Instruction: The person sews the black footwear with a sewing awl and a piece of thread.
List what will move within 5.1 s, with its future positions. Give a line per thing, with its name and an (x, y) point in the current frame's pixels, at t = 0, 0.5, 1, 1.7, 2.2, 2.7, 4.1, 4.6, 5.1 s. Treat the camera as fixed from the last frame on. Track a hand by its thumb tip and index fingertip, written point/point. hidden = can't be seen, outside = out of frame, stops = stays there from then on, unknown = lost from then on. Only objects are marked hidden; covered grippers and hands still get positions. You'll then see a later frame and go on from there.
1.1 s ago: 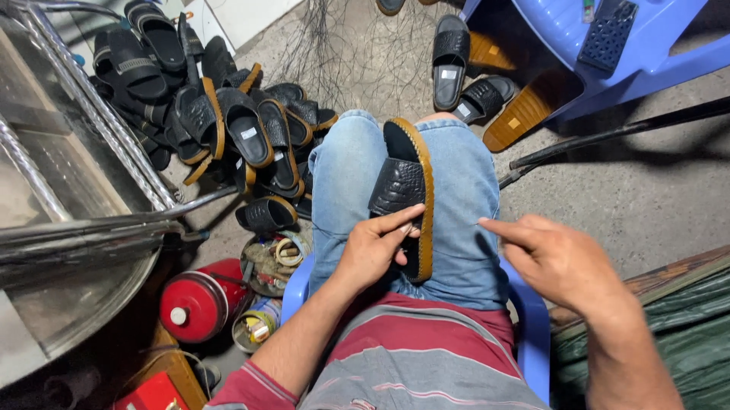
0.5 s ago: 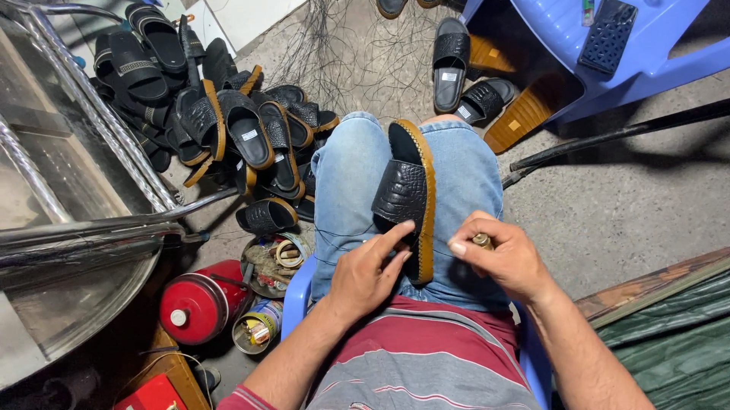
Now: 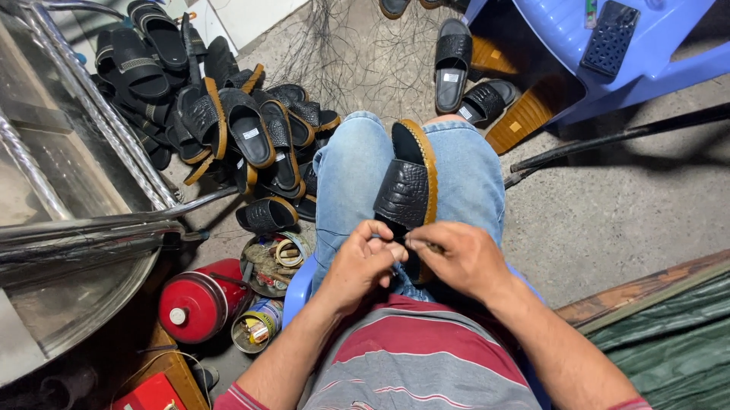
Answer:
black slide sandal with tan sole: (408, 198) (410, 197) (411, 200) (411, 200) (405, 199) (407, 198) (428, 186) (418, 202) (407, 208)
sewing awl: (431, 247) (454, 241) (477, 234) (464, 255) hidden hidden (463, 237) hidden hidden
piece of black thread: (342, 236) (461, 218) (400, 262) (405, 252) (368, 231) hidden (341, 243) (338, 243) hidden
left hand: (400, 251)/(389, 234) (400, 251)/(407, 239) (399, 278)/(414, 283) (430, 267)/(434, 259) (324, 227)/(327, 218) (419, 243)/(420, 234) (445, 249)/(448, 244) (425, 250)/(427, 246) (415, 256)/(423, 248)
right hand: (413, 244)/(407, 238) (504, 191)/(494, 182) (456, 232)/(447, 225) (434, 265)/(428, 257) (452, 245)/(434, 231) (457, 241)/(434, 229) (467, 236)/(463, 225) (451, 243)/(441, 234) (437, 248)/(429, 240)

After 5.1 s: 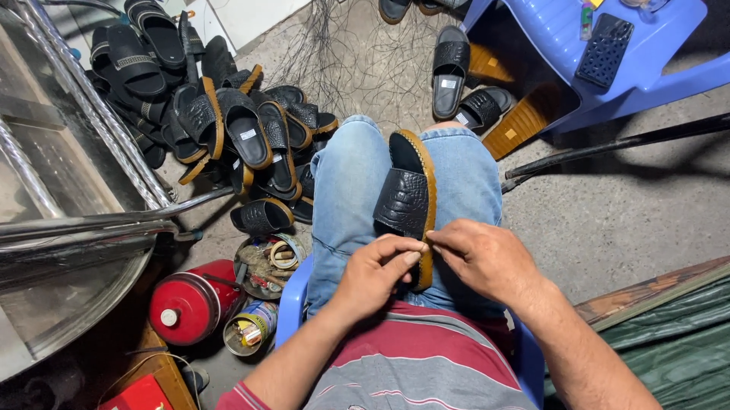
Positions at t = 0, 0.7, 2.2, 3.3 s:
left hand: (414, 255)/(422, 247) (409, 243)/(396, 245) (401, 256)/(412, 231) (400, 342)/(414, 350)
right hand: (436, 248)/(428, 239) (474, 265)/(446, 243) (446, 256)/(441, 258) (441, 234)/(438, 225)

